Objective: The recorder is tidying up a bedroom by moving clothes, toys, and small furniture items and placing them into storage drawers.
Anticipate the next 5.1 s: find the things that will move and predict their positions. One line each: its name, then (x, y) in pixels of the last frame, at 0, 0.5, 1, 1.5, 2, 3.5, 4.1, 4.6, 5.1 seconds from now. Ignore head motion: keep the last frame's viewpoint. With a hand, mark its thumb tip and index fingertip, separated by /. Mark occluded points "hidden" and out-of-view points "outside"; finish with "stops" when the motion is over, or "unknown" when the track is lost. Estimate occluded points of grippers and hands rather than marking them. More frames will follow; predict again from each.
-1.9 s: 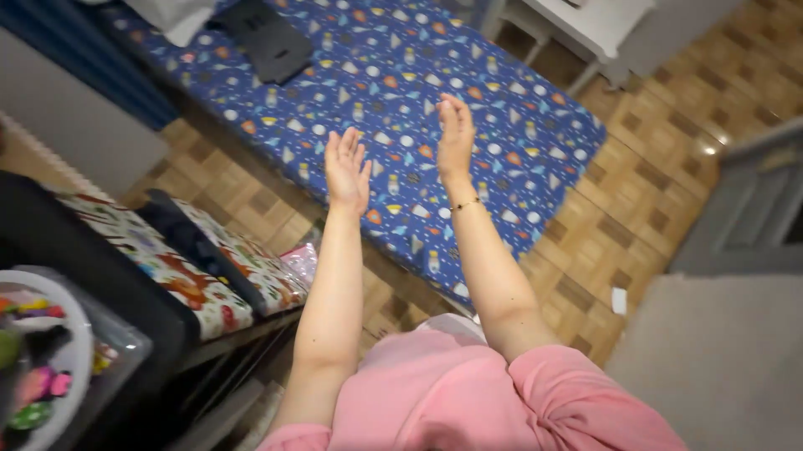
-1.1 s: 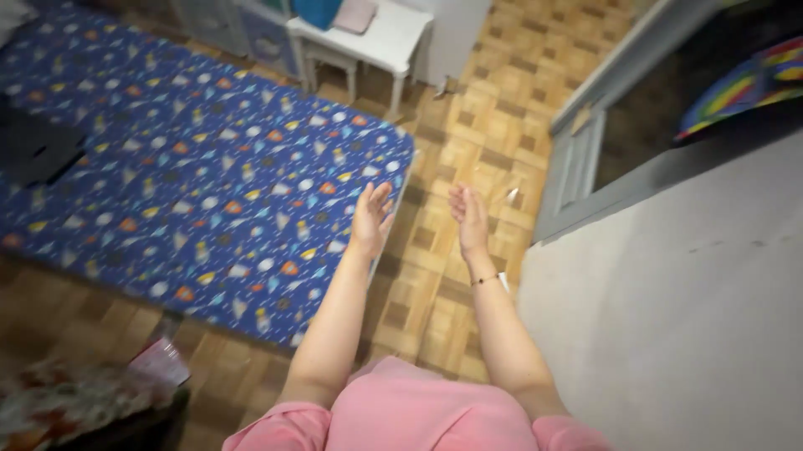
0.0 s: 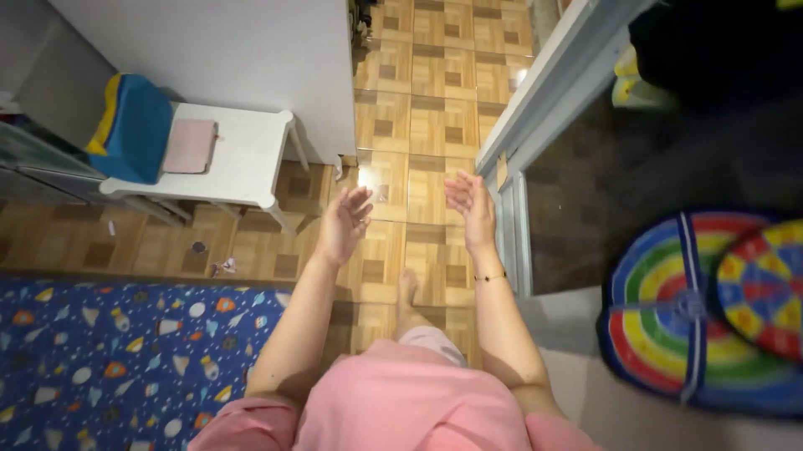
left hand: (343, 191)/(365, 187) outside outside outside outside outside outside outside outside
right hand: (481, 180)/(457, 172) outside outside outside outside outside outside outside outside

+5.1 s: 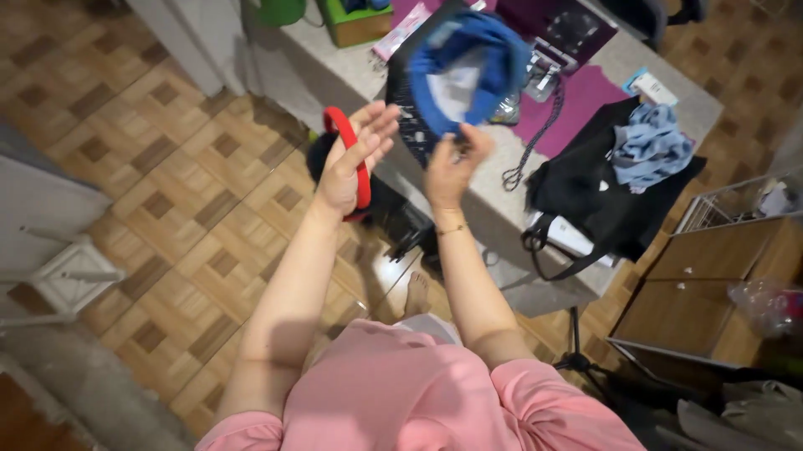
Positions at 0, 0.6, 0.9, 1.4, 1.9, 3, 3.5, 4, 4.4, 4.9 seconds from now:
red and black earmuffs: (341, 160) (179, 199) (46, 149) outside outside outside outside outside outside outside
blue baseball cap: (457, 78) (137, 115) (72, 69) outside outside outside outside outside outside outside
left hand: (371, 136)/(378, 105) (116, 137)/(155, 111) (6, 85)/(29, 52) outside outside outside outside outside outside outside
right hand: (449, 137)/(464, 127) (213, 181)/(201, 163) (164, 73)/(154, 85) outside outside outside outside outside outside outside

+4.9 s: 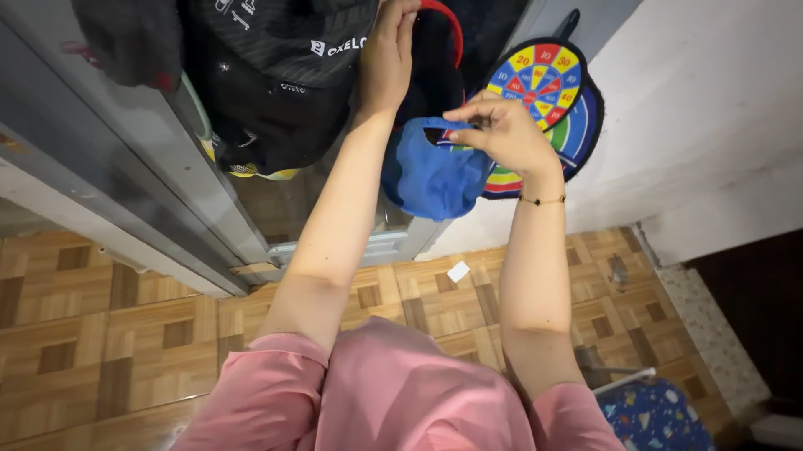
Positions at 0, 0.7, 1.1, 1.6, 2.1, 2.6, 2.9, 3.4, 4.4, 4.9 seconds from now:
red and black earmuffs: (433, 56) (443, 13) (447, 15) (456, 30) (456, 30) hidden hidden hidden hidden hidden
blue baseball cap: (435, 172) (417, 94) (412, 92) (432, 101) (432, 101) (432, 101) hidden hidden hidden hidden
left hand: (411, 13)/(414, 5) (400, 25)/(410, 13) (393, 27)/(393, 16) (386, 64)/(385, 37) (352, 153)/(348, 107) outside outside outside outside unknown
right hand: (452, 138)/(447, 118) (433, 26)/(436, 19) (430, 30)/(428, 23) (465, 27)/(454, 12) (435, 107)/(413, 52) (76, 280)/(15, 268) outside outside outside unknown

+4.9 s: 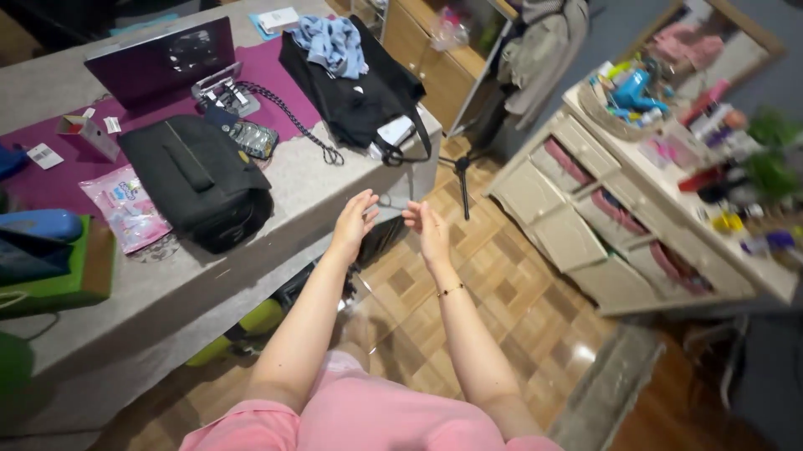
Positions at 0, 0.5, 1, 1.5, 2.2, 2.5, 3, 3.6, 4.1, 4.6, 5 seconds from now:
folded black garment: (360, 123) (360, 123) (355, 123) (366, 131) (325, 293) outside outside outside hidden hidden hidden
left hand: (364, 196)/(370, 191) (366, 141)/(366, 147) (353, 127)/(340, 142) (362, 127)/(344, 149) (340, 310)/(311, 301) outside outside outside unknown
right hand: (428, 202)/(410, 201) (390, 130)/(384, 130) (358, 119)/(357, 98) (361, 111)/(367, 112) (298, 255)/(299, 265) (285, 446)/outside outside outside unknown

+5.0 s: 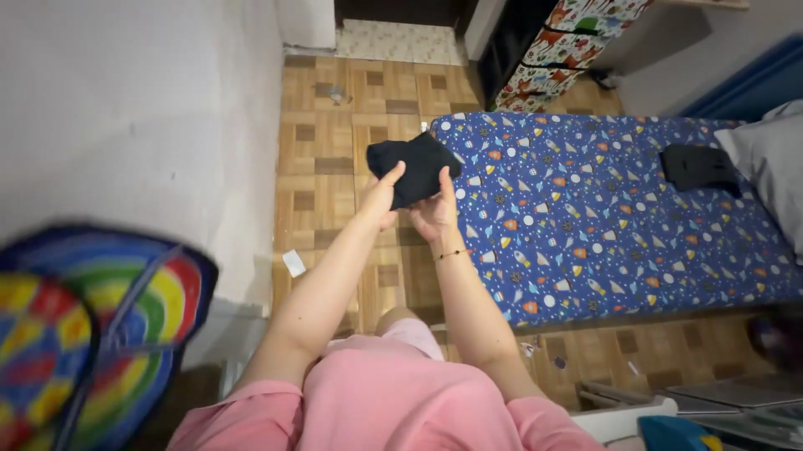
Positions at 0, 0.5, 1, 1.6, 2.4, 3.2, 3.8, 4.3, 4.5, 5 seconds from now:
folded black garment: (414, 168) (440, 35) outside outside (585, 8) (579, 42) (583, 55) (581, 86) (591, 76) (646, 30)
animal-print plastic drawer: (533, 83) (533, 83) (533, 83) hidden hidden (573, 36) (596, 35) (591, 47) (597, 42) (597, 42)
left hand: (401, 164)/(398, 155) (408, 31)/(389, 32) outside outside (575, 33)/(574, 33) (586, 35)/(587, 31) (588, 31)/(588, 31) (585, 67)/(591, 66) (585, 72)/(588, 72) (576, 82)/(583, 86)
right hand: (447, 168)/(417, 159) (459, 24)/(445, 26) outside outside (579, 36)/(574, 42) (566, 59)/(562, 55) (579, 73)/(572, 66) (578, 110)/(572, 106) (584, 102)/(576, 100) (615, 65)/(644, 59)

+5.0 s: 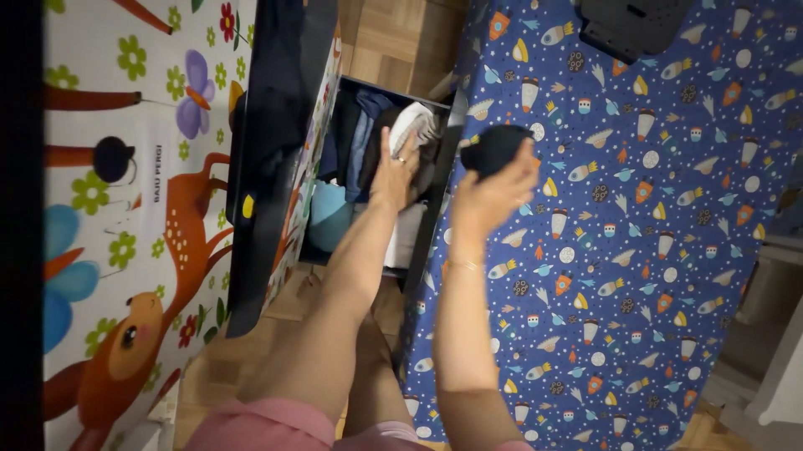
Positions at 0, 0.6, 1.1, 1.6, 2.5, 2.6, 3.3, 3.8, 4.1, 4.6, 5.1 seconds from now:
folded black garment: (497, 150) (408, 116) (400, 127) (407, 128) hidden hidden hidden hidden hidden hidden hidden
animal-print plastic drawer: (380, 182) (380, 182) (380, 182) (373, 175) (298, 234) (298, 234) hidden hidden hidden hidden hidden
animal-print plastic drawer: (279, 163) (279, 163) (279, 163) (279, 163) (279, 163) (279, 163) (273, 147) (304, 229) (254, 308) stops
dark navy garment: (279, 88) (279, 88) (279, 88) (279, 88) (279, 88) (279, 88) (279, 88) (279, 88) (349, 72) (349, 56) (436, 49)
left hand: (409, 182)/(416, 156) (386, 152)/(388, 126) (373, 168)/(382, 150) (404, 167)/(407, 162) (381, 194)/(371, 176) (375, 201)/(366, 185) (301, 196)/(278, 173) (425, 247)/(399, 214) (395, 166)/(297, 102) (303, 108)/(270, 61) (386, 210)/(231, 100)
right hand: (475, 175)/(531, 140) (376, 126)/(433, 118) (411, 103)/(401, 123) (448, 166)/(430, 171) (384, 152)/(352, 149) (395, 141)/(368, 126) (283, 140)/(295, 133) (407, 187)/(407, 182) (417, 173)/(425, 142) (507, 77)/(452, 73) (459, 142)/(442, 87)

